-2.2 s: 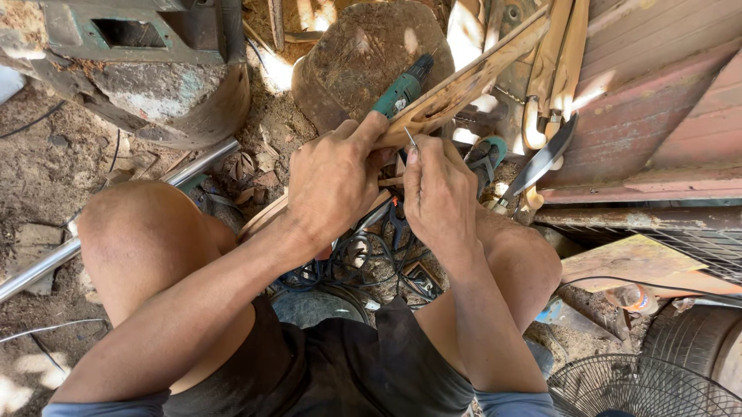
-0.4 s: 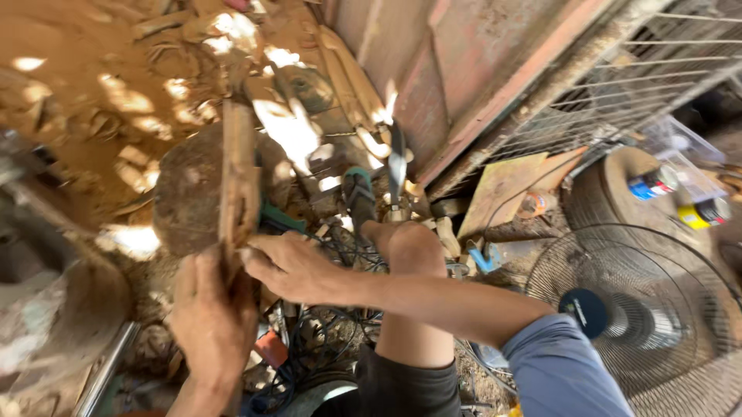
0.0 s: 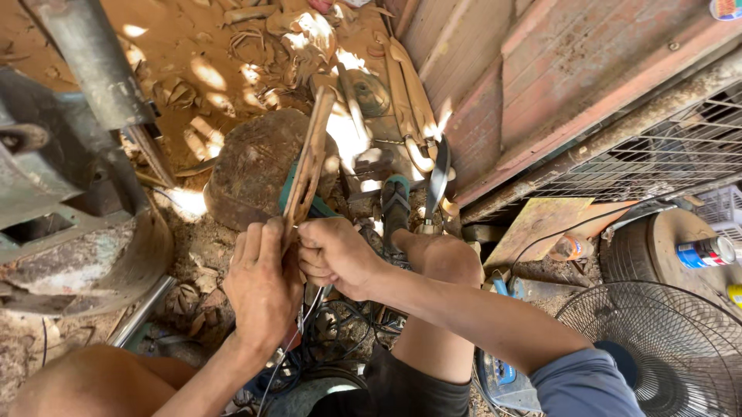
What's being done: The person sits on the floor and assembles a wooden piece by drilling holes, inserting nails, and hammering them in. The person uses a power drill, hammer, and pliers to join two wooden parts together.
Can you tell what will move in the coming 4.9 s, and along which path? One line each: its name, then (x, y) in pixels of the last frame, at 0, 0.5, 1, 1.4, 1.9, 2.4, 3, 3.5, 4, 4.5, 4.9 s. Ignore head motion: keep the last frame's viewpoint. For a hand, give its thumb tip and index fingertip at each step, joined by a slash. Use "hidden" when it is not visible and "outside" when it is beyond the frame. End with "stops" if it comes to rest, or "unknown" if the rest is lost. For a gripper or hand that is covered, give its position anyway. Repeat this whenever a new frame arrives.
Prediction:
curved wooden sheath: (297, 203) (298, 208) (308, 206) (337, 214) (328, 217) (329, 216) (331, 218) (228, 227) (299, 222) (224, 218) (221, 203)
thin bent metal wire: (311, 307) (301, 325) hidden hidden hidden hidden hidden hidden hidden (273, 197) (255, 195)
left hand: (285, 245)/(282, 226) (285, 248)/(286, 223) (293, 240)/(296, 226) (316, 271)/(320, 243) (311, 275)/(314, 239) (318, 270)/(318, 244) (315, 266)/(319, 246) (268, 219)/(270, 215) (243, 228)/(247, 239) (178, 254)/(180, 237) (196, 228)/(191, 209)
right hand: (301, 238)/(300, 256) (305, 239)/(314, 255) (316, 236)/(317, 243) (347, 241)/(343, 242) (351, 243)/(341, 249) (355, 242)/(337, 240) (346, 243)/(331, 241) (302, 234)/(300, 219) (303, 375)/(300, 371) (281, 307)/(306, 282) (234, 336)/(236, 339)

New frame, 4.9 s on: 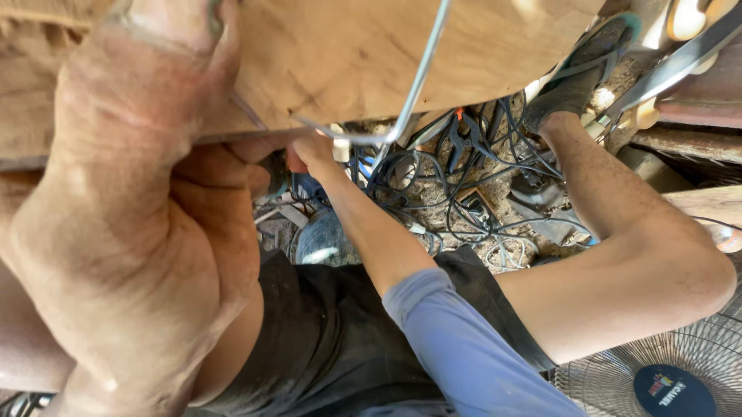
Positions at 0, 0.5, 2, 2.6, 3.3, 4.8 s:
curved wooden sheath: (313, 64) (276, 110) (180, 181) (217, 151) (204, 160) (83, 156)
blue-handled pliers: hidden hidden (432, 196) (443, 148) (433, 148) (407, 157)
thin bent metal wire: (420, 75) (446, 111) hidden (485, 58) (480, 68) hidden
left hand: (223, 138)/(214, 56) (206, 142)/(216, 111) (211, 245)/(214, 124) (275, 196)/(287, 139) (289, 203)/(306, 150) outside
right hand: (292, 137)/(294, 140) (369, 174)/(368, 169) (405, 327)/(390, 297) (412, 224)/(446, 217) (410, 215)/(444, 232) (353, 164)/(337, 153)

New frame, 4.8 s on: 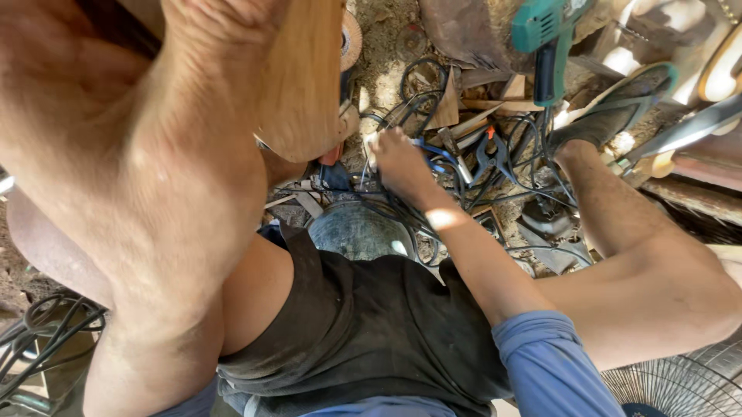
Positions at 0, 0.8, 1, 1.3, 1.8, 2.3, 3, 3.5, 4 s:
curved wooden sheath: (299, 70) (272, 90) (280, 130) (181, 132) (571, 187) (578, 273) (494, 155) (431, 120) (439, 121)
green power drill: (545, 25) (545, 25) (545, 25) (545, 25) (545, 25) (545, 25) (545, 25) (565, 34) (682, 193)
thin bent metal wire: hidden hidden (553, 139) (573, 215) outside outside hidden hidden hidden
left hand: (214, 72)/(180, 64) (216, 107)/outside (145, 126)/outside outside (537, 389)/(521, 361) (595, 320)/(569, 261) (505, 134)/(500, 115) (442, 92)/(422, 72) (446, 102)/(437, 88)
right hand: (384, 158)/(372, 143) (420, 159)/(410, 151) (534, 142)/(515, 120) outside/(623, 116) outside outside (465, 122)/(494, 105) (506, 94)/(571, 31) (615, 161)/(610, 117)

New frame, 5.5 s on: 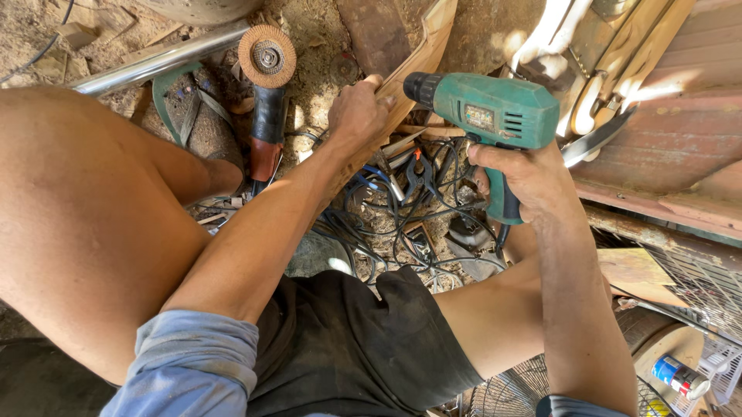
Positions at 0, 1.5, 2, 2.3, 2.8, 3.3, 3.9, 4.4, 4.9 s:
curved wooden sheath: (388, 114) (390, 111) (393, 111) (394, 113) (340, 131) (455, 54) (454, 41) (503, 35) (514, 127)
green power drill: (489, 114) (486, 108) (487, 109) (492, 113) (512, 85) (496, 58) (480, 31) stops
left hand: (393, 100)/(385, 84) (395, 103)/(384, 88) (389, 103)/(389, 91) (390, 102)/(386, 89) (363, 88)/(355, 70) (457, 64)/outside (435, 47)/outside (467, 49)/(480, 18) (500, 143)/(496, 98)
right hand: (471, 151)/(479, 124) (467, 147)/(472, 124) (463, 147)/(468, 123) (466, 151)/(473, 119) (494, 110)/(518, 67) (431, 69)/(443, 53) (284, 165)/(289, 164) (385, 116)/(382, 123) (536, 131)/(540, 129)

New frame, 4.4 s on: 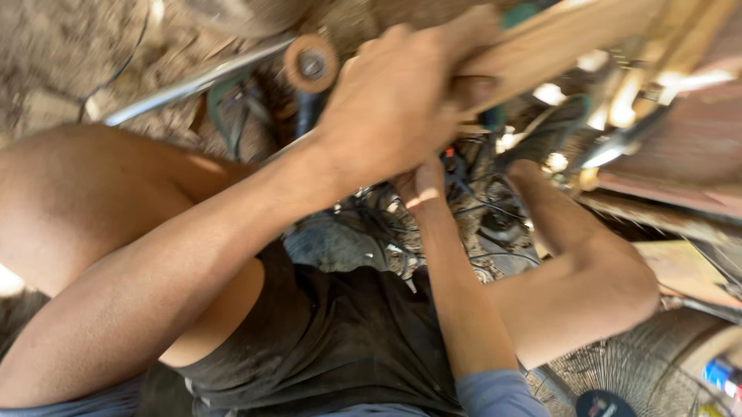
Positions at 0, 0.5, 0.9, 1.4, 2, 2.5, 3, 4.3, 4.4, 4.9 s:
curved wooden sheath: (510, 64) (525, 144) (522, 126) (521, 112) (529, 114) (537, 141) (536, 136) (544, 147) (565, 140) (598, 172)
thin bent metal wire: hidden (539, 141) (536, 134) (528, 129) (516, 131) (556, 167) (533, 156) (530, 167) (543, 166) (558, 206)
left hand: (477, 78)/(488, 50) (511, 159)/(507, 118) (517, 144)/(514, 104) (498, 143)/(503, 114) (490, 148)/(497, 138) (501, 173)/(536, 124) (495, 173)/(526, 134) (498, 177)/(531, 150) (506, 176)/(535, 149) (503, 205)/(547, 183)
right hand: (407, 134)/(405, 141) (547, 147)/(551, 145) (534, 151)/(538, 150) (537, 142)/(523, 141) (528, 136)/(512, 138) (567, 188)/(544, 197) (536, 179)/(525, 184) (541, 186)/(532, 194) (544, 183)/(526, 203) (572, 226)/(558, 212)

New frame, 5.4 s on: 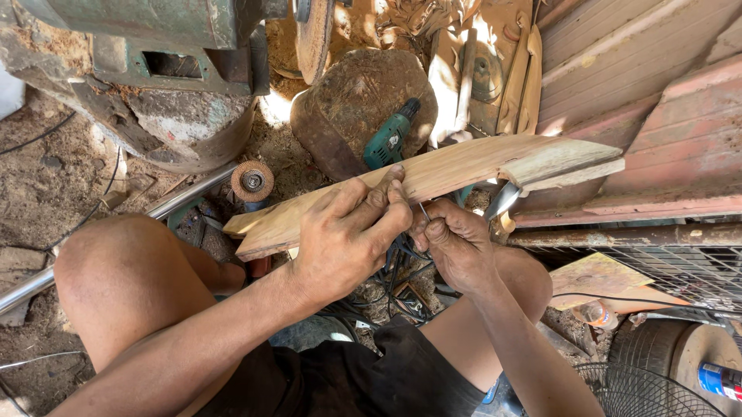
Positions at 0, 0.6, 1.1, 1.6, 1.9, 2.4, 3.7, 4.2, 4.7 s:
curved wooden sheath: (423, 180) (422, 180) (416, 159) (387, 188) (311, 150) (319, 148) (332, 145) (335, 150) (330, 158)
blue-handled pliers: (352, 245) (352, 245) (352, 245) (352, 245) (352, 245) (325, 245) (392, 195) (400, 201) (376, 257)
thin bent metal wire: (424, 212) (424, 215) (409, 190) (365, 150) (337, 125) (332, 102) (399, 128) (405, 138) hidden
left hand: (390, 205)/(395, 203) (388, 220)/(398, 204) (379, 196)/(393, 169) (332, 152)/(338, 166) (290, 137)/(309, 145) (284, 125)/(305, 130) (340, 151)/(342, 143) (346, 158)/(350, 155) (326, 131)/(330, 137)
right hand: (436, 226)/(417, 229) (435, 229)/(416, 229) (421, 208)/(410, 208) (418, 212)/(419, 212) (339, 275)/(340, 242) (331, 269)/(343, 251) (382, 229)/(406, 216) (386, 228)/(402, 222) (352, 282)/(367, 285)

